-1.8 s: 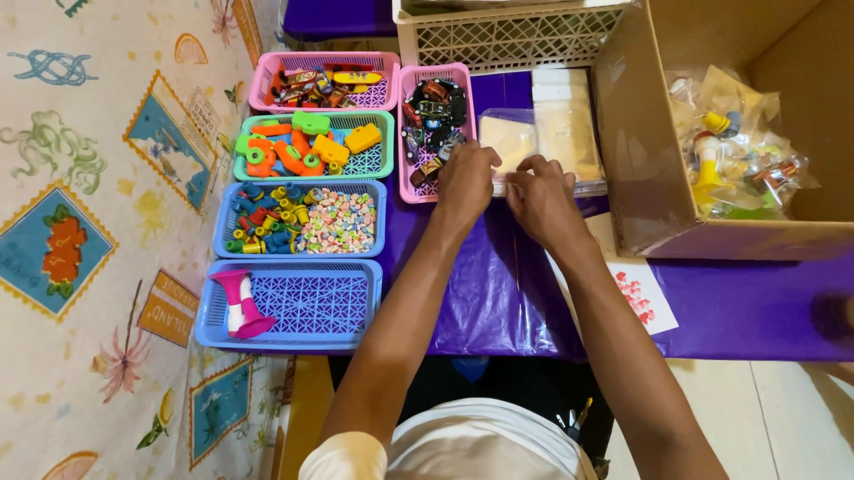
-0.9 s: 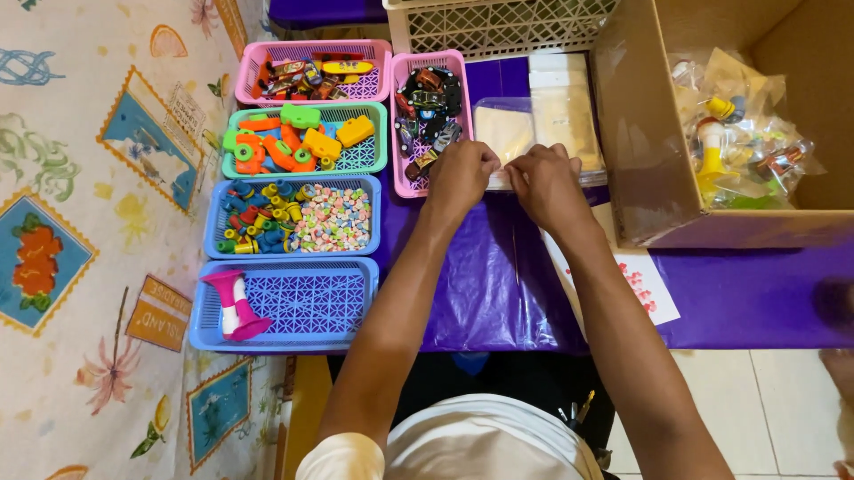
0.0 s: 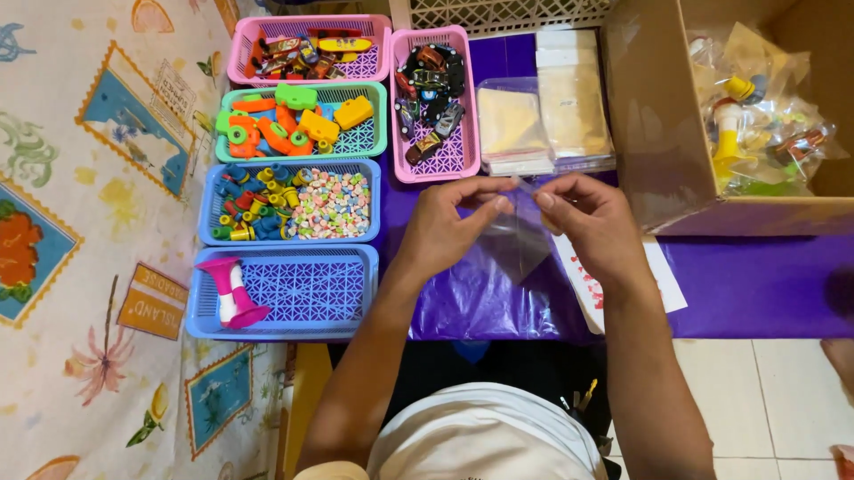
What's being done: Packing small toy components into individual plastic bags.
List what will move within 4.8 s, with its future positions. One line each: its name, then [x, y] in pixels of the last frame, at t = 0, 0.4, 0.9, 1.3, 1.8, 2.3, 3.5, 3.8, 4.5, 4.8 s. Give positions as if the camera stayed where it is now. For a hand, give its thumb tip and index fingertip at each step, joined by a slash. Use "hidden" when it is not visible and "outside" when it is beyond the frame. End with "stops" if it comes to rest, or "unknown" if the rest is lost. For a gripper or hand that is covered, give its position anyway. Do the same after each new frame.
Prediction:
small clear plastic bag: [515, 233] [503, 255] [481, 264] [470, 271] [463, 268] [444, 252] [447, 255] stops
gray toy car: [448, 119] [448, 119] [448, 119] [448, 119] [448, 119] [448, 119] [445, 145] [439, 167] stops
left hand: [506, 204]/[519, 183] [495, 240]/[487, 202] [485, 266]/[473, 222] [486, 274]/[478, 227] [476, 281]/[478, 239] [461, 298]/[468, 262] [455, 266]/[456, 248] stops
right hand: [540, 201]/[537, 194] [512, 249]/[519, 230] [500, 265]/[498, 263] [489, 282]/[490, 274] [490, 293]/[481, 279] [485, 269]/[479, 260] [445, 160]/[444, 143] [430, 169]/[429, 148] [400, 133]/[409, 111] [433, 126]/[430, 107]

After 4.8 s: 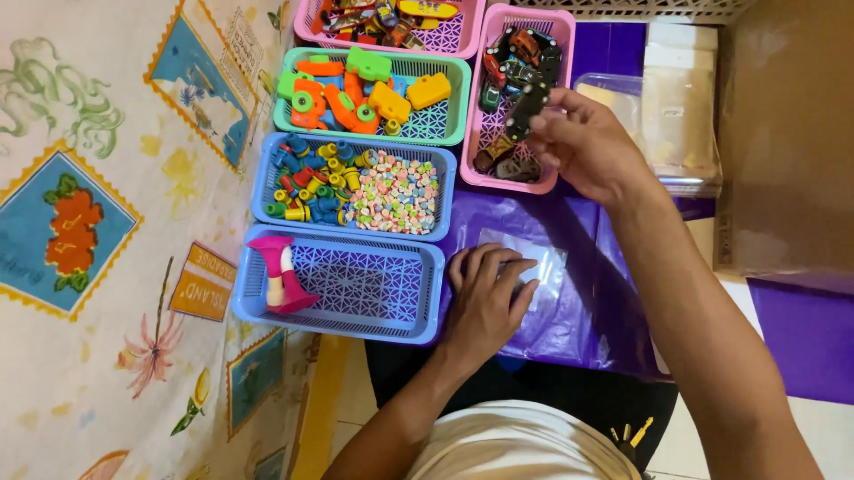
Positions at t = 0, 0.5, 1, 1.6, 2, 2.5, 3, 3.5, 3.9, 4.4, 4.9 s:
purple toy car with yellow stripe: [527, 109] [612, 282] [620, 368] [635, 376] [635, 382] [625, 388] [616, 386] [616, 390] [613, 385] [609, 382] [606, 376]
left hand: [534, 281]/[533, 262] [575, 320]/[567, 271] [606, 362]/[624, 343] [598, 374]/[629, 361] [574, 383]/[625, 374] [606, 405]/[630, 360] [603, 394]/[604, 339] [603, 401]/[594, 367] [605, 396]/[601, 366] [598, 388]/[603, 368] [594, 379]/[597, 362]
right hand: [535, 126]/[535, 103] [603, 284]/[612, 256] [606, 374]/[618, 336] [624, 362]/[626, 335] [622, 371]/[628, 343] [632, 366]/[622, 350] [610, 390]/[620, 358] [610, 389]/[621, 358] [605, 387]/[625, 368] [608, 383]/[626, 363] [597, 379]/[630, 357]

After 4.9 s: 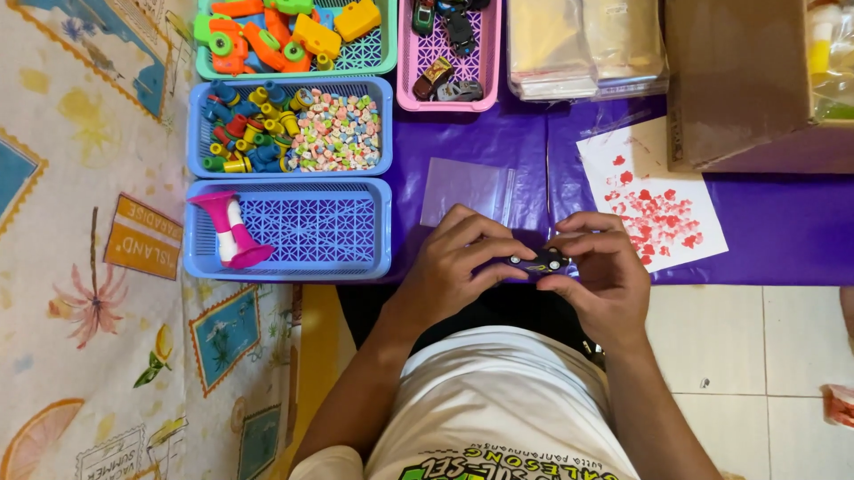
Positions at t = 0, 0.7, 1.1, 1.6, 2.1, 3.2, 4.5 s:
left hand: [529, 270]/[530, 252] [532, 269]/[530, 251] [527, 269]/[525, 248] [529, 268]/[527, 249] [531, 288]/[514, 188] [521, 261]/[531, 239] [532, 263]/[545, 242]
right hand: [540, 276]/[570, 250] [530, 276]/[563, 217] [541, 272]/[562, 245] [544, 271]/[573, 210] [558, 267]/[577, 237] [543, 274]/[547, 246] [528, 299]/[558, 250]

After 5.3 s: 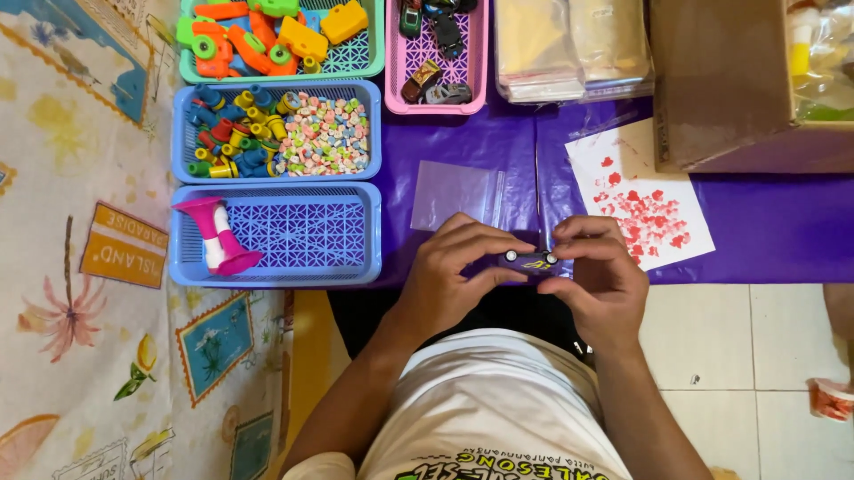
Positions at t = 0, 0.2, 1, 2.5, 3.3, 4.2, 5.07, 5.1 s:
purple toy car with yellow stripe: [530, 263] [536, 269] [526, 270] [511, 244] [495, 239] [482, 235] [501, 246] [500, 246]
left hand: [530, 275]/[530, 247] [532, 277]/[531, 252] [523, 280]/[524, 255] [493, 253]/[494, 208] [440, 209]/[463, 188] [432, 212]/[462, 190] [500, 254]/[503, 227] [500, 255]/[501, 228]
right hand: [538, 282]/[559, 249] [530, 293]/[539, 251] [536, 320]/[545, 256] [518, 255]/[517, 230] [496, 248]/[495, 228] [481, 245]/[480, 225] [513, 246]/[505, 221] [512, 247]/[505, 220]

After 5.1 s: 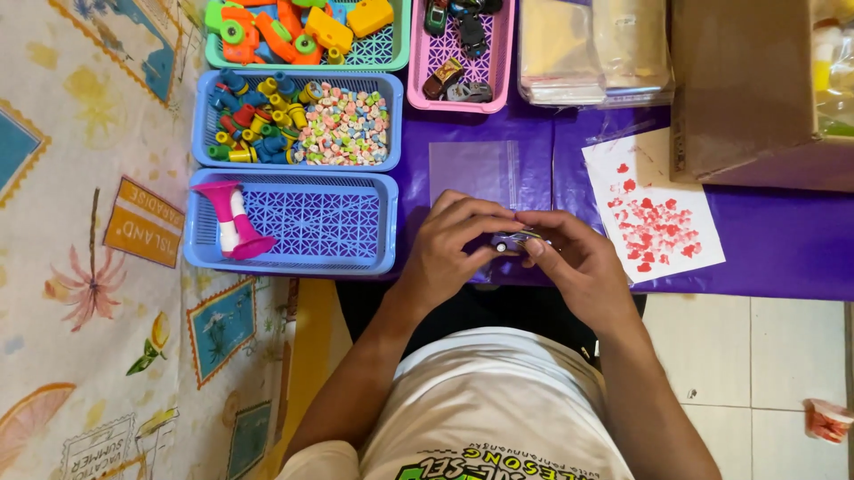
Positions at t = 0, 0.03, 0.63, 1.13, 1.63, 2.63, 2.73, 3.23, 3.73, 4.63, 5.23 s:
purple toy car with yellow stripe: [518, 243] [517, 243] [517, 250] [515, 248] [523, 248] [534, 253] [529, 251] [530, 255] [533, 250] [529, 253] [524, 253]
left hand: [518, 251]/[522, 224] [517, 251]/[520, 225] [508, 243]/[516, 233] [519, 251]/[518, 226] [514, 241]/[526, 231] [517, 244]/[523, 243] [511, 243]/[519, 240] [512, 243]/[517, 242] [518, 245]/[528, 239] [517, 254]/[531, 245] [505, 244]/[519, 239]
right hand: [529, 244]/[523, 218] [529, 245]/[522, 218] [543, 245]/[526, 227] [530, 257]/[530, 230] [540, 242]/[532, 228] [538, 253]/[534, 228] [544, 252]/[529, 229] [539, 258]/[527, 233] [527, 259]/[539, 233] [522, 269]/[531, 229] [520, 266]/[533, 234]

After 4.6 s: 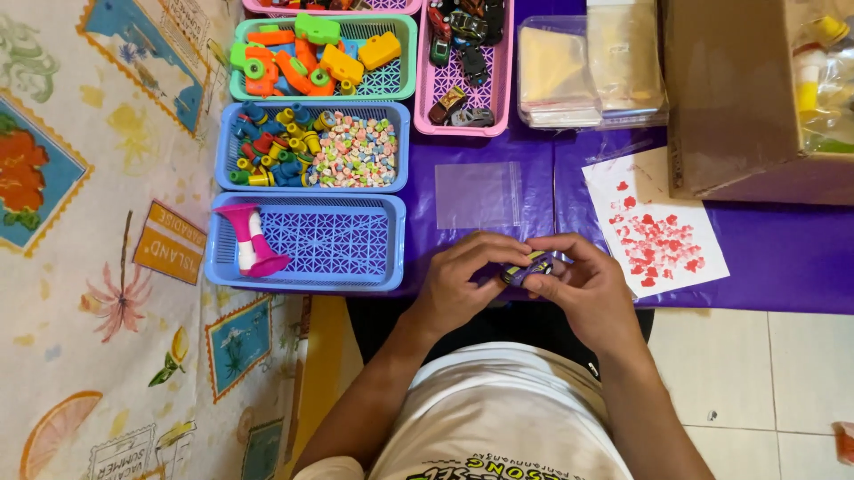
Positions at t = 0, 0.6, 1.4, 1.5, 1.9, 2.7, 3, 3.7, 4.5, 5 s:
purple toy car with yellow stripe: [531, 267] [526, 267] [533, 260] [524, 261] [527, 258] [540, 264] [541, 260] [541, 264] [523, 251] [531, 262]
left hand: [519, 267]/[532, 258] [507, 258]/[520, 253] [529, 281]/[531, 240] [520, 268]/[516, 230] [525, 272]/[512, 235] [527, 270]/[517, 248] [525, 268]/[516, 247] [520, 268]/[514, 253] [517, 260]/[510, 224] [519, 277]/[516, 240]
right hand: [525, 282]/[533, 244] [523, 279]/[535, 249] [533, 285]/[553, 257] [529, 288]/[546, 264] [530, 277]/[545, 235] [525, 283]/[541, 245] [546, 273]/[544, 233] [543, 263]/[529, 249] [528, 279]/[540, 227] [538, 278]/[547, 242]

